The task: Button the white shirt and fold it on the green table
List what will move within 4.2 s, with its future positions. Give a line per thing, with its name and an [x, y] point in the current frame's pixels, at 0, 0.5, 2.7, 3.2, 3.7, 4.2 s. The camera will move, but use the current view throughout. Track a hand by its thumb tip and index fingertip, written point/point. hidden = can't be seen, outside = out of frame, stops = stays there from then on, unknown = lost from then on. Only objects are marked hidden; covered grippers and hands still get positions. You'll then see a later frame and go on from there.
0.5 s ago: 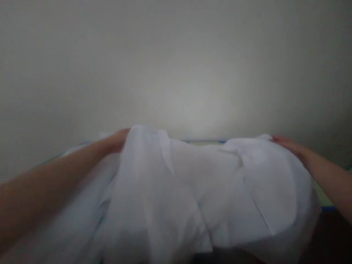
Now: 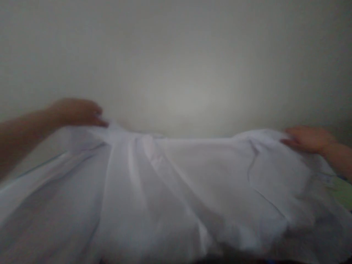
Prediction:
white long-sleeved shirt: [193, 194] [194, 202] [199, 191] [208, 186] [200, 194] [192, 195]
left hand: [103, 132]/[97, 124] [165, 144]/[159, 146] unknown

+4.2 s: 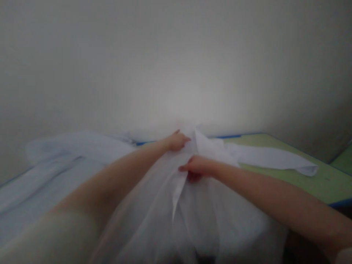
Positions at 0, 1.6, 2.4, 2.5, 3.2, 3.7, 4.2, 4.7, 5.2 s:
white long-sleeved shirt: [193, 205] [188, 186] [189, 185] [189, 185] [188, 187] stops
left hand: [183, 147]/[189, 142] [185, 142]/[184, 143] [180, 136]/[181, 128] [180, 137]/[179, 131] [187, 139]/[186, 138] [188, 141]/[190, 139] stops
right hand: [178, 168]/[184, 174] [191, 135]/[196, 136] [191, 138]/[194, 142] [191, 139]/[193, 143] [192, 141]/[191, 143] stops

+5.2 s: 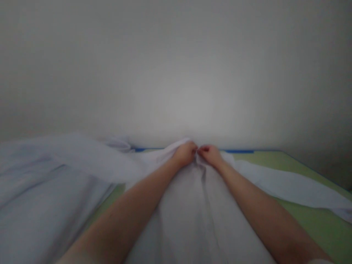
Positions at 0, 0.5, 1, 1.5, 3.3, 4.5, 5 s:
left hand: [195, 152]/[198, 152] [197, 151]/[197, 151] [196, 152]/[197, 153] [196, 152]/[198, 151] [182, 152]/[181, 150] [177, 134]/[176, 134] [178, 146]/[178, 145]

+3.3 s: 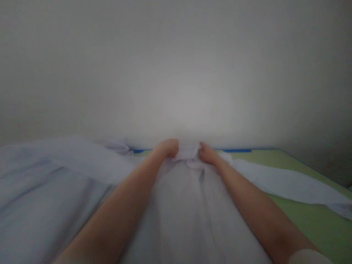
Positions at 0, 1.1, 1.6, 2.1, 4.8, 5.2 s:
white long-sleeved shirt: [195, 209] [193, 203] [195, 208] [195, 208] [199, 216] [199, 215]
left hand: [180, 152]/[179, 150] [174, 135]/[173, 134] [176, 146]/[176, 145] [175, 146]/[177, 143] [195, 168]/[194, 172] [198, 168]/[197, 171]

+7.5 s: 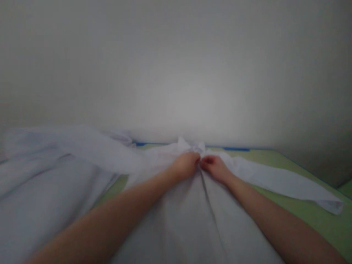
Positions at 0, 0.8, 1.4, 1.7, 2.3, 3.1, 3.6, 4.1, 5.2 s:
left hand: [198, 161]/[198, 165] [199, 178]/[194, 180] [199, 179]/[197, 182] [198, 176]/[197, 179] [191, 165]/[191, 166] [195, 164]/[195, 167] [194, 177]/[196, 179] [195, 181]/[197, 182] [199, 164]/[198, 167]
right hand: [201, 164]/[201, 166] [205, 173]/[206, 176] [202, 166]/[203, 171] [201, 165]/[201, 170] [197, 166]/[199, 166] [205, 167]/[205, 171] [209, 169]/[200, 168] [215, 170]/[206, 168] [205, 166]/[206, 170]

